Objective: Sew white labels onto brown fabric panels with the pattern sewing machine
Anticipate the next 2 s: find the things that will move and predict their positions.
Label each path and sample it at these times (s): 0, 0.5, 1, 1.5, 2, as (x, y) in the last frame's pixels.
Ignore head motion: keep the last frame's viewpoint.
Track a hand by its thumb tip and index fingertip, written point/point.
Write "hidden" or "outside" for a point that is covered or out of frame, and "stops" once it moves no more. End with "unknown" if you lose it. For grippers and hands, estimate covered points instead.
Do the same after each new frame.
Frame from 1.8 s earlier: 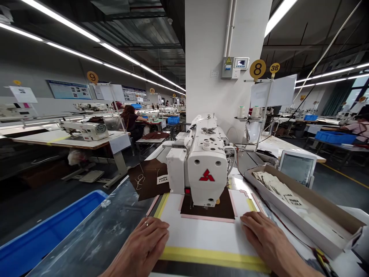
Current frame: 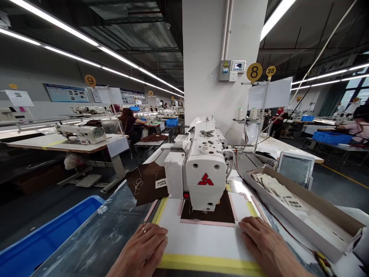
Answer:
left hand: (163, 243)/(169, 243) (166, 245)/(170, 242) (166, 245)/(169, 231) (162, 243)/(170, 234) (163, 246)/(171, 238)

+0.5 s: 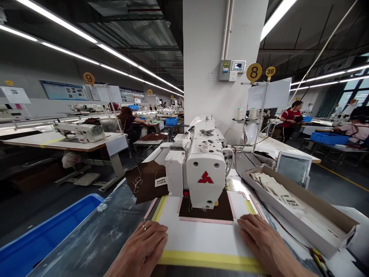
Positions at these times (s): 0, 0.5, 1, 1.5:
left hand: (165, 242)/(170, 239) (165, 242)/(169, 228) (162, 240)/(169, 231) (163, 242)/(171, 235)

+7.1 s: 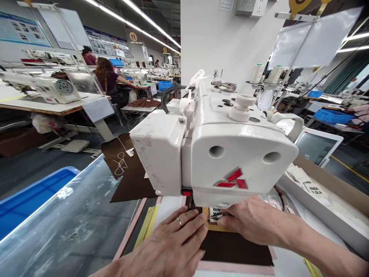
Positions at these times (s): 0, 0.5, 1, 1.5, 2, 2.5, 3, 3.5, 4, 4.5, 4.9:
right hand: (223, 218)/(224, 218) (222, 216)/(223, 220) (234, 208)/(225, 213) (233, 207)/(224, 210) (237, 207)/(227, 210) (222, 209)/(224, 214) (221, 215)/(222, 217) (221, 214)/(224, 220) (225, 209)/(226, 216) (223, 208)/(222, 212) (239, 210)/(228, 213)

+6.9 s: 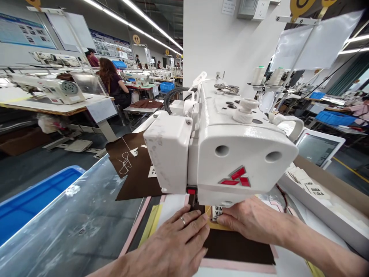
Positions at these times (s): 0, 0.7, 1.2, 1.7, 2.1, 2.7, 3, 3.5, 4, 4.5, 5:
metal thread snips: (221, 215) (221, 214) (219, 214) (220, 215) (218, 214) (220, 211) (220, 210) (219, 210) (219, 210) (228, 224) (214, 223)
left hand: (207, 249)/(214, 231) (205, 251)/(213, 234) (206, 250)/(212, 232) (206, 250)/(211, 233) (206, 248)/(213, 232) (204, 248)/(213, 234) (205, 250)/(213, 236) (205, 250)/(213, 235) (204, 249)/(212, 237) (205, 250)/(212, 237) (206, 255)/(211, 240)
right hand: (221, 215)/(230, 222) (223, 212)/(226, 215) (221, 212)/(226, 216) (222, 213)/(228, 218) (221, 213)/(224, 215) (223, 209)/(227, 212) (222, 208)/(226, 214) (224, 209)/(229, 218) (219, 207)/(224, 210) (230, 233)/(230, 229) (225, 230)/(217, 226)

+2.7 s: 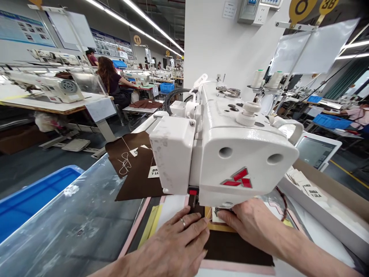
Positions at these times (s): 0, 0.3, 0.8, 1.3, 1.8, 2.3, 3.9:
metal thread snips: (220, 212) (219, 211) (219, 211) (218, 211) (228, 225) (213, 224) (291, 227)
left hand: (204, 249)/(213, 235) (205, 251)/(213, 237) (205, 251)/(213, 235) (204, 250)/(212, 238) (205, 251)/(212, 238) (206, 256)/(211, 241) (197, 234)/(201, 247)
right hand: (223, 210)/(227, 213) (221, 209)/(226, 215) (223, 210)/(229, 219) (219, 208)/(224, 211) (230, 234)/(230, 230) (225, 231)/(216, 227) (297, 244)/(294, 231)

